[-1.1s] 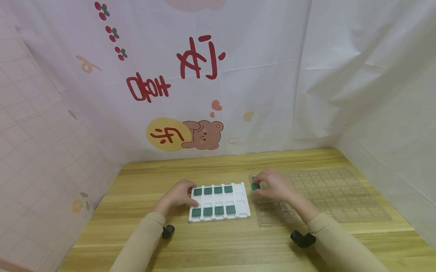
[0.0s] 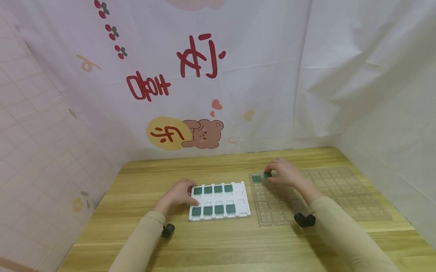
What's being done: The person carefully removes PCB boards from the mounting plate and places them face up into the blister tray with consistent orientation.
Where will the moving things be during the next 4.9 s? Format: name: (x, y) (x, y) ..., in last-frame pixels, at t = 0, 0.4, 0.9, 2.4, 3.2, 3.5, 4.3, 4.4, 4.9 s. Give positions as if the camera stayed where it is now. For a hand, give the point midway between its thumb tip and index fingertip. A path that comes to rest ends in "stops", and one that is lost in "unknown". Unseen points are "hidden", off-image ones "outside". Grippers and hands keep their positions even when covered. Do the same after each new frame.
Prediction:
right hand: (268, 177) (268, 177) (267, 178) (267, 179) (266, 178) (263, 176) (247, 175) (244, 175) (235, 180)

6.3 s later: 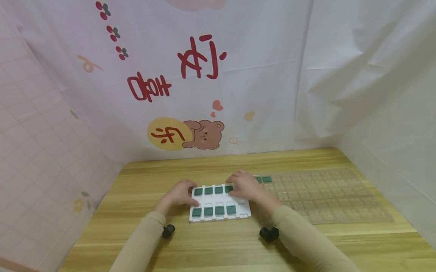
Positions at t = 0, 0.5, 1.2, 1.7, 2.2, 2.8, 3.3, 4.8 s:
small green PCB board: (229, 189) (229, 189) (229, 189) (229, 189) (229, 189) (230, 187) (232, 185) (255, 180)
right hand: (228, 190) (228, 191) (228, 191) (228, 191) (228, 191) (228, 190) (231, 187) (255, 181)

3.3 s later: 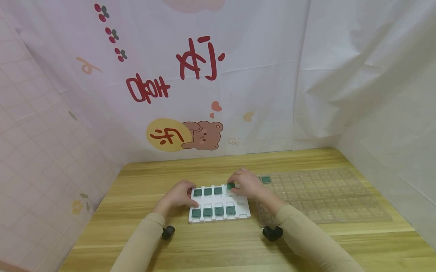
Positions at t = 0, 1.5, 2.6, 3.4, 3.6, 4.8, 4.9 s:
small green PCB board: (231, 186) (254, 180) (271, 175) (277, 176) stops
right hand: (230, 188) (254, 182) (272, 177) (277, 178) stops

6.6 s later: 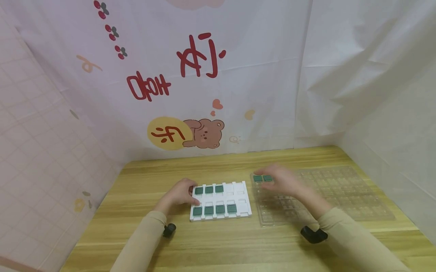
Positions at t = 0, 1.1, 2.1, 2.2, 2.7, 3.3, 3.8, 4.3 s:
right hand: (258, 181) (234, 204) (232, 210) stops

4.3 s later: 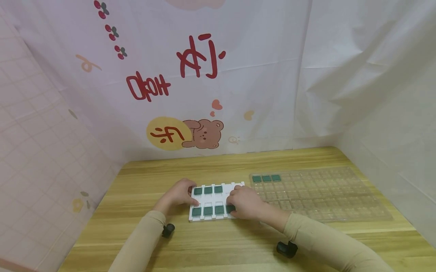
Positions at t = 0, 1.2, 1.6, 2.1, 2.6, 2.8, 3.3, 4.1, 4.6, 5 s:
small green PCB board: (231, 209) (231, 208) (231, 207) (234, 203) (241, 194) (247, 189) (256, 183) (259, 183) stops
right hand: (232, 211) (231, 210) (231, 210) (234, 205) (241, 197) (247, 191) (256, 184) (259, 185) stops

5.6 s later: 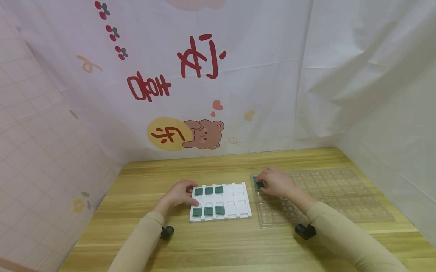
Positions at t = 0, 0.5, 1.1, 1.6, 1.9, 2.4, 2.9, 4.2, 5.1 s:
right hand: (260, 188) (260, 187) (261, 187) (254, 182) (248, 182) (235, 187) (225, 199) (220, 212) (220, 213)

